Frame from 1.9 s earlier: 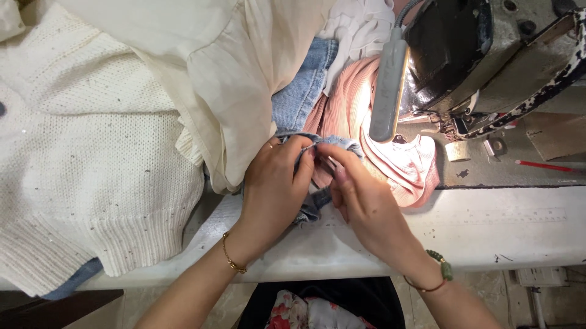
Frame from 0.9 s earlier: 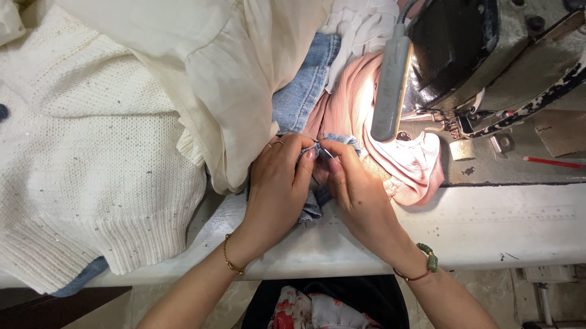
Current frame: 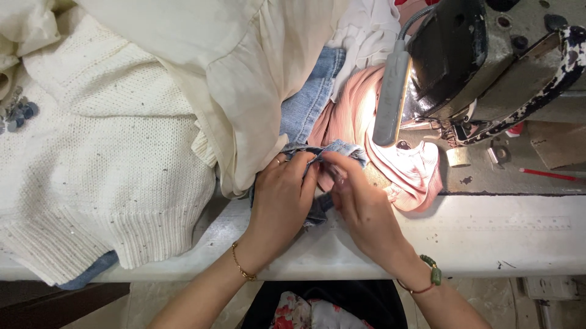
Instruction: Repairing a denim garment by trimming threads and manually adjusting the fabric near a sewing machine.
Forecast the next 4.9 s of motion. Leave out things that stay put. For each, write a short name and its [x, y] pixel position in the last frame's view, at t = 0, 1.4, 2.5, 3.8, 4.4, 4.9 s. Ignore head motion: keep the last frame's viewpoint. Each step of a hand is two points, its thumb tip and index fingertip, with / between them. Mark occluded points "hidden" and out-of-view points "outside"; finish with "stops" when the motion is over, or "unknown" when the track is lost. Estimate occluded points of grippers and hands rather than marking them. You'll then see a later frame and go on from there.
blue denim garment: [316, 160] [312, 166] [311, 169] [313, 173] [317, 173] [312, 172]
small metal thread snips: [333, 173] [331, 173] [328, 174] [327, 176] [337, 158] [331, 175]
left hand: [317, 169]/[313, 161] [313, 170]/[314, 166] [305, 172]/[309, 168] [322, 179]/[309, 171] [317, 183]/[315, 176] [313, 175]/[312, 168]
right hand: [339, 177]/[329, 157] [332, 179]/[326, 162] [329, 183]/[322, 160] [330, 170]/[326, 171] [340, 161]/[329, 151] [338, 180]/[325, 158]

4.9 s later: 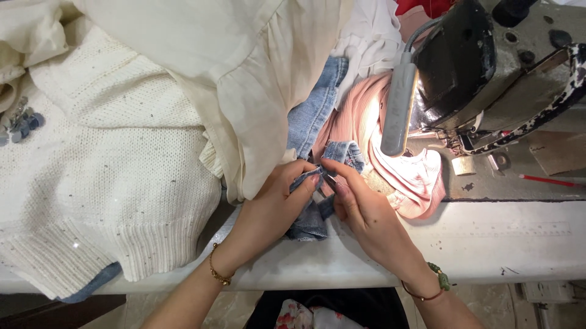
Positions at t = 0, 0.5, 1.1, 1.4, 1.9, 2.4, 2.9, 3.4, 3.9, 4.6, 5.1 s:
small metal thread snips: [332, 181] [334, 174] [332, 180] [337, 185] [342, 189] [327, 182] [324, 177] [324, 180] [323, 179] [336, 185] [327, 180]
left hand: [315, 181]/[313, 174] [319, 186]/[317, 175] [322, 185]/[319, 178] [317, 186]/[316, 175] [308, 181]/[307, 173] [309, 180]/[306, 178] [309, 183]/[308, 172] [304, 176]/[306, 169] [314, 181]/[311, 179] [315, 185]/[310, 181] [306, 179]/[304, 168]
right hand: [339, 186]/[326, 164] [338, 174]/[330, 180] [333, 175]/[330, 177] [338, 169]/[326, 178] [344, 172]/[324, 165] [332, 189]/[319, 164] [326, 179]/[321, 179] [331, 180]/[318, 171] [327, 175]/[318, 175] [335, 165]/[322, 173] [334, 178]/[317, 160]

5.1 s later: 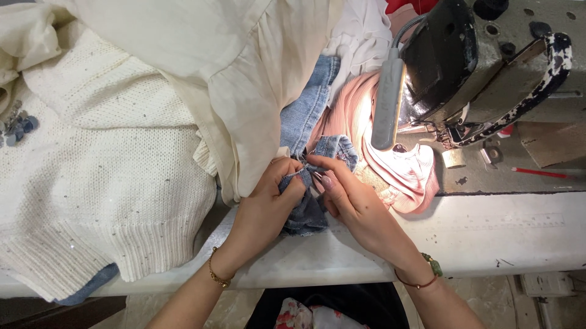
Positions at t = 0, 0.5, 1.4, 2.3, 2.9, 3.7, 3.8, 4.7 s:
small metal thread snips: [320, 180] [319, 179] [316, 183] [339, 201] [336, 199] [313, 185] [315, 183] [313, 180]
right hand: [326, 178]/[310, 161] [323, 177]/[311, 166] [315, 176]/[314, 180] [322, 168]/[320, 178] [325, 166]/[321, 178] [322, 187]/[306, 168] [322, 184]/[308, 161] [317, 180]/[301, 173]

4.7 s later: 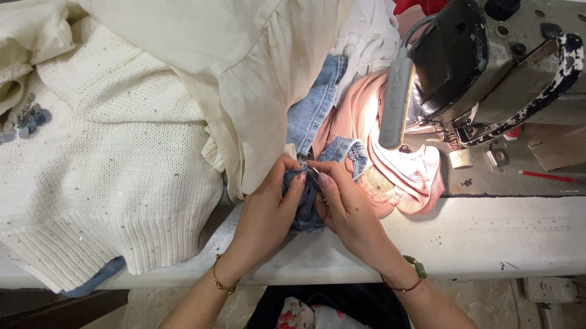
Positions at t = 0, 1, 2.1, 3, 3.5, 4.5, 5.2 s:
small metal thread snips: [319, 179] [314, 181] [307, 195] [314, 178] [314, 183] [312, 182] [316, 172]
left hand: [300, 176]/[295, 170] [296, 180]/[293, 172] [286, 187]/[279, 180] [298, 179]/[297, 175] [293, 181]/[293, 172] [294, 184]/[294, 173] [301, 197]/[296, 186]
right hand: [323, 179]/[307, 173] [319, 184]/[307, 166] [313, 203]/[297, 177] [320, 183]/[308, 166] [321, 195]/[306, 166] [316, 191]/[309, 174] [324, 180]/[318, 175]

